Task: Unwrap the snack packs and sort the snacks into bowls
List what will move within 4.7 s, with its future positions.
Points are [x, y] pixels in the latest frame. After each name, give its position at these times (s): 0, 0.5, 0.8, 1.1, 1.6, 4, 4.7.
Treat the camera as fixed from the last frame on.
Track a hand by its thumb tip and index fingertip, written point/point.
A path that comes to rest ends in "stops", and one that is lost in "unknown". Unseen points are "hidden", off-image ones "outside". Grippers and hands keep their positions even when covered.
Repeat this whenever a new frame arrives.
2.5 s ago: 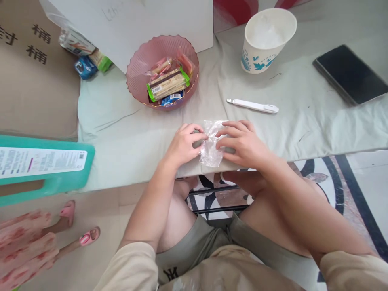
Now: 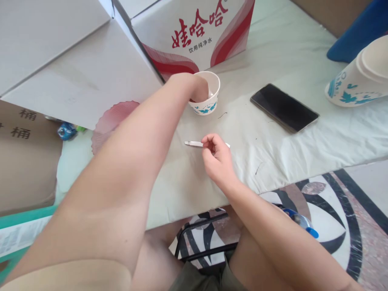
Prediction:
clear plastic wrap: [189, 125] [204, 94] [204, 94] [220, 89] [261, 50] hidden hidden
white paper bowl with blue pattern: [206, 95] [206, 95] [206, 95] [220, 92] [255, 61] [221, 2] hidden
white paper bowl with blue pattern: [376, 59] [376, 59] [376, 59] [376, 59] [376, 59] [194, 92] [188, 106]
right hand: [204, 152]/[201, 146] [205, 154]/[200, 148] [203, 150]/[199, 145] [221, 142]/[219, 135] [238, 97]/[236, 93] [203, 114]/[200, 114] [140, 146]/[124, 139]

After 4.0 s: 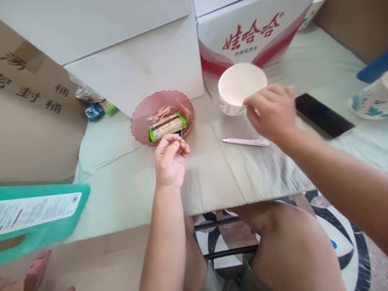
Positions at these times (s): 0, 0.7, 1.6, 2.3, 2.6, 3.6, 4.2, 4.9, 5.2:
white paper bowl with blue pattern: [241, 88] [226, 102] stops
snack bar pack with green ends: [109, 107] [109, 107] [109, 107] [109, 107] [106, 114] [200, 154] [209, 156] [206, 150] [175, 147]
clear plastic wrap: [109, 107] [109, 107] [109, 107] [109, 107] [108, 114] [202, 154] [209, 156] [206, 150] [174, 147]
white utility knife: [246, 141] [246, 141] [246, 141] [246, 141] [246, 141] [246, 141] [244, 145] [219, 165] [219, 173]
left hand: [181, 144]/[176, 144] [128, 163]/[132, 166] [101, 169]/[107, 172] [117, 166]/[119, 181] [121, 164]/[123, 178] [182, 171]/[185, 156] [214, 166]/[201, 149] [210, 165]/[199, 153] [183, 163]/[159, 152]
right hand: [254, 107]/[247, 108] [176, 133]/[160, 125] [142, 123]/[143, 120] [112, 124]/[105, 117] [111, 128]/[109, 123] [207, 164]/[223, 158] [246, 148]/[245, 143] [216, 174]/[222, 183] [222, 178]/[229, 189]

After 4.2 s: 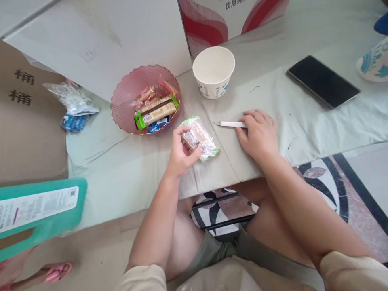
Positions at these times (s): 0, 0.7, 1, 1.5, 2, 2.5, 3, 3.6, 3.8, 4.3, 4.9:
snack bar pack with green ends: [199, 139] [197, 132] [159, 132] [207, 143] [206, 153] [197, 149] [199, 152] [200, 155] [202, 154] [201, 154] [207, 157]
clear plastic wrap: [199, 139] [196, 132] [159, 132] [208, 143] [199, 153] [203, 148] [198, 153] [200, 163] [203, 167] [199, 173] [199, 169]
white utility knife: [238, 124] [210, 148] [211, 156] [233, 129] [242, 127] stops
left hand: [206, 149]/[190, 132] [201, 148]/[188, 137] [169, 149]/[142, 139] [205, 149]/[190, 133] [176, 151]/[174, 141] [162, 157]/[155, 144] [176, 156]/[175, 159] [180, 180]/[179, 190] [187, 191]/[187, 196] [167, 158]/[171, 151] [157, 143]/[160, 144]
right hand: [240, 127]/[239, 122] [207, 157]/[215, 165] [214, 161]/[221, 171] [233, 130]/[233, 129] [223, 151]/[208, 142] [249, 130]/[239, 134] [221, 144]/[216, 145] [226, 169]/[223, 172] [226, 170]/[227, 174] [218, 159]/[208, 147] [211, 165]/[202, 149]

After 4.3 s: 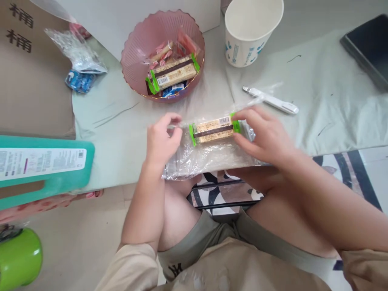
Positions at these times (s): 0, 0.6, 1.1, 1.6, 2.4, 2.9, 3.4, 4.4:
snack bar pack with green ends: [215, 130] [220, 134] [189, 74] [165, 50] stops
clear plastic wrap: [211, 149] [210, 146] [217, 142] [209, 155] [221, 133] [218, 127] [215, 137] [218, 141]
left hand: [178, 128]/[183, 120] [169, 110]/[172, 112] [172, 116]/[175, 120] [177, 117]/[179, 120] [176, 113]/[164, 103] [166, 112]/[153, 117] [178, 126]/[167, 129] [142, 138]/[147, 141]
right hand: [236, 133]/[227, 119] [227, 140]/[220, 121] [189, 86]/[177, 42] [226, 122]/[225, 102] [264, 101]/[261, 104] [253, 112]/[254, 115] [264, 121]/[271, 98] [256, 139]/[275, 151]

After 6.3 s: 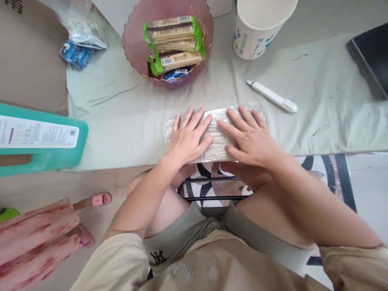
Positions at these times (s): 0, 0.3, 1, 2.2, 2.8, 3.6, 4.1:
clear plastic wrap: [215, 134] [212, 134] [209, 160] [216, 118] [222, 124] [222, 125] [216, 115]
left hand: [210, 136]/[211, 116] [196, 129]/[192, 106] [194, 156]/[187, 147] [210, 125]/[209, 115] [199, 97]/[188, 109] [201, 113]/[201, 92] [197, 99]/[191, 76]
right hand: [225, 144]/[217, 122] [230, 132]/[224, 114] [215, 143]/[212, 139] [226, 111]/[228, 112] [237, 105]/[241, 97] [254, 94]/[258, 89] [232, 113]/[245, 87]

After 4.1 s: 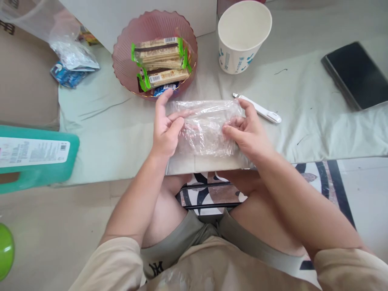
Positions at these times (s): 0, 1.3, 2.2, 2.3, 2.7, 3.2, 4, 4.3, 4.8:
clear plastic wrap: [205, 129] [214, 123] [207, 141] [206, 144] [208, 131] [211, 132] [219, 120] [203, 100] [258, 22]
left hand: [185, 115]/[179, 93] [189, 123]/[188, 121] [193, 138]/[192, 126] [195, 138]/[196, 127] [188, 125]/[191, 117] [210, 133]/[211, 124] [215, 126]/[205, 124] [206, 109]/[194, 113] [238, 30]/[246, 25]
right hand: [220, 126]/[231, 102] [235, 117]/[234, 118] [231, 125]/[227, 114] [216, 148]/[212, 134] [217, 146]/[214, 144] [220, 137]/[216, 135] [234, 115]/[235, 112] [251, 101]/[252, 95] [251, 94]/[251, 90]

